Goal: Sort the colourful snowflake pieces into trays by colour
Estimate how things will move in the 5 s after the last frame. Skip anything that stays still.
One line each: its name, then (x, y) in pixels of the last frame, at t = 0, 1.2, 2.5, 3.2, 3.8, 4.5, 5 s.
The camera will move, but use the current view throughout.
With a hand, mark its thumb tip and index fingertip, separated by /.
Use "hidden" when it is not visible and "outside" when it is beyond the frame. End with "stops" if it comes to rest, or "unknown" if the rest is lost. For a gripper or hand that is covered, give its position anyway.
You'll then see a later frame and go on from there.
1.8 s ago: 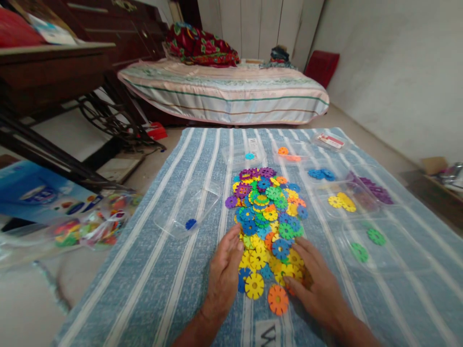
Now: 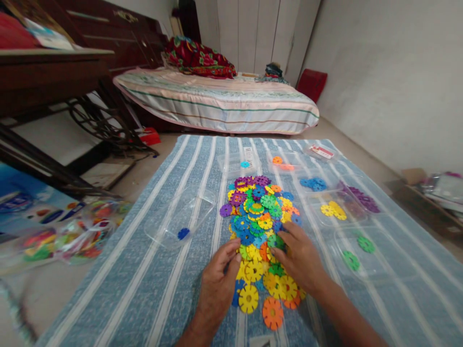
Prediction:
green snowflake piece: (276, 244) (371, 261) stops
yellow snowflake piece: hidden hidden (292, 262) (290, 262) (338, 214) hidden hidden
right hand: (276, 247)/(275, 236) (297, 253)/(298, 244) (291, 267)/(291, 263) (294, 257)/(293, 266) (337, 222)/(334, 216) (298, 265)/(294, 264) (301, 255)/(296, 262)

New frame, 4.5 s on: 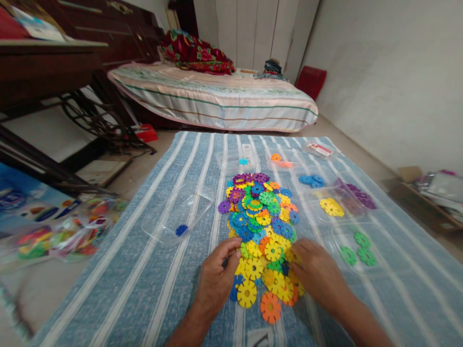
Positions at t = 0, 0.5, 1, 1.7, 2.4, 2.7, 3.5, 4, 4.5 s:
yellow snowflake piece: (292, 255) (291, 254) (336, 203) hidden hidden hidden hidden hidden hidden
yellow snowflake piece: hidden hidden (288, 253) (289, 249) (297, 232) (322, 203) hidden hidden hidden
yellow snowflake piece: (273, 251) (273, 251) (273, 251) (273, 251) (273, 251) (273, 251) (289, 263) hidden hidden
right hand: (295, 261)/(292, 259) (299, 251)/(294, 258) (332, 211)/(328, 206) (290, 254)/(287, 246) (309, 232)/(302, 233) (311, 228)/(307, 218) (279, 258)/(282, 265) (301, 243)/(297, 239) (291, 261)/(289, 259)

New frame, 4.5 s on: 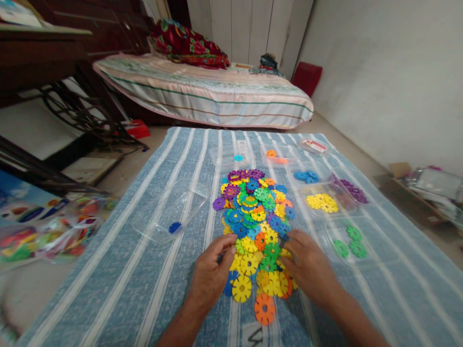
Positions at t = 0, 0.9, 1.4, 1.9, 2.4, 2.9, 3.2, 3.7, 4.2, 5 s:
green snowflake piece: (272, 252) (274, 252) (339, 229) (338, 237) stops
yellow snowflake piece: hidden hidden (292, 270) (291, 268) (325, 210) hidden hidden hidden hidden hidden
yellow snowflake piece: hidden hidden hidden hidden (279, 283) (278, 282) (277, 281) (288, 242) hidden hidden
right hand: (285, 256)/(283, 254) (277, 250)/(276, 249) (334, 233)/(338, 230) (296, 269)/(289, 265) (320, 218)/(318, 213) (280, 286)/(275, 276) (280, 280)/(276, 279) (299, 244)/(298, 246) (319, 234)/(317, 232) (268, 274)/(263, 279)

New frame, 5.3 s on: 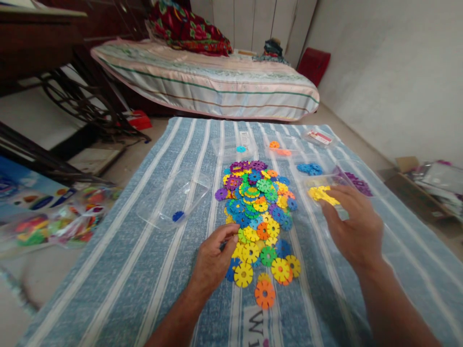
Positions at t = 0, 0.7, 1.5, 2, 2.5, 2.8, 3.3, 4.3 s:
yellow snowflake piece: (280, 269) (277, 273) (324, 184) hidden hidden hidden hidden hidden
yellow snowflake piece: (292, 266) (292, 266) (292, 266) (293, 266) (294, 265) (297, 256) (294, 250) (295, 245)
right hand: (318, 208)/(316, 200) (281, 267)/(276, 268) (294, 257)/(288, 250) (297, 274)/(291, 261) (300, 259)/(304, 268) (301, 252)/(305, 263) (299, 247)/(302, 257) (301, 241)/(302, 250)

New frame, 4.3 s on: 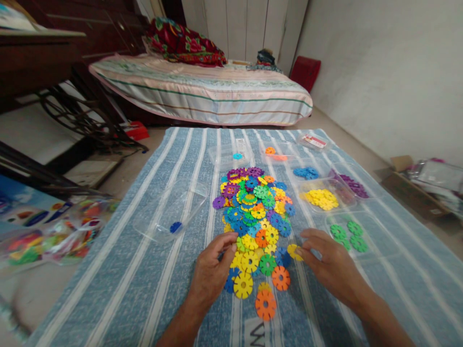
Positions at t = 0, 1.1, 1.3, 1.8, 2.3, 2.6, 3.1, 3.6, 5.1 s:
yellow snowflake piece: (295, 252) (309, 227) (330, 203) hidden hidden hidden hidden hidden hidden
yellow snowflake piece: (271, 235) (271, 235) (271, 235) (271, 235) (274, 237) (275, 236) (304, 198) stops
right hand: (301, 247)/(302, 257) (319, 223)/(317, 226) (327, 209)/(327, 203) (277, 241)/(271, 230) (275, 242)/(271, 233) (278, 239)/(281, 244) (307, 216)/(306, 213) (275, 253)/(271, 249) (284, 239)/(283, 246)

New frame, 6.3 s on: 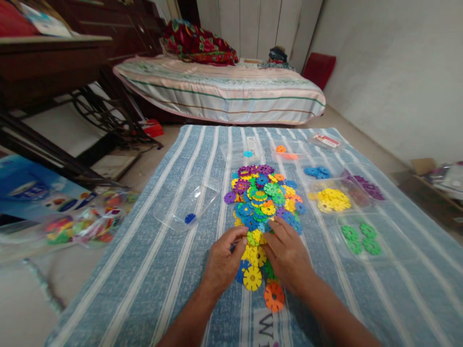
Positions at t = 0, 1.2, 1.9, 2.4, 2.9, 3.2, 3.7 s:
orange snowflake piece: hidden (277, 245) (289, 141) hidden hidden hidden hidden
orange snowflake piece: (288, 275) (288, 275) (288, 275) (291, 276) (281, 253) (295, 147) (289, 159)
pale blue snowflake piece: (291, 255) (291, 255) (291, 255) (291, 255) (291, 255) (291, 255) (288, 264)
right hand: (266, 244)/(262, 240) (277, 244)/(278, 236) (293, 145)/(293, 147) (298, 275)/(297, 278) (284, 250)/(290, 259) (295, 150)/(297, 149) (285, 268)/(292, 272)

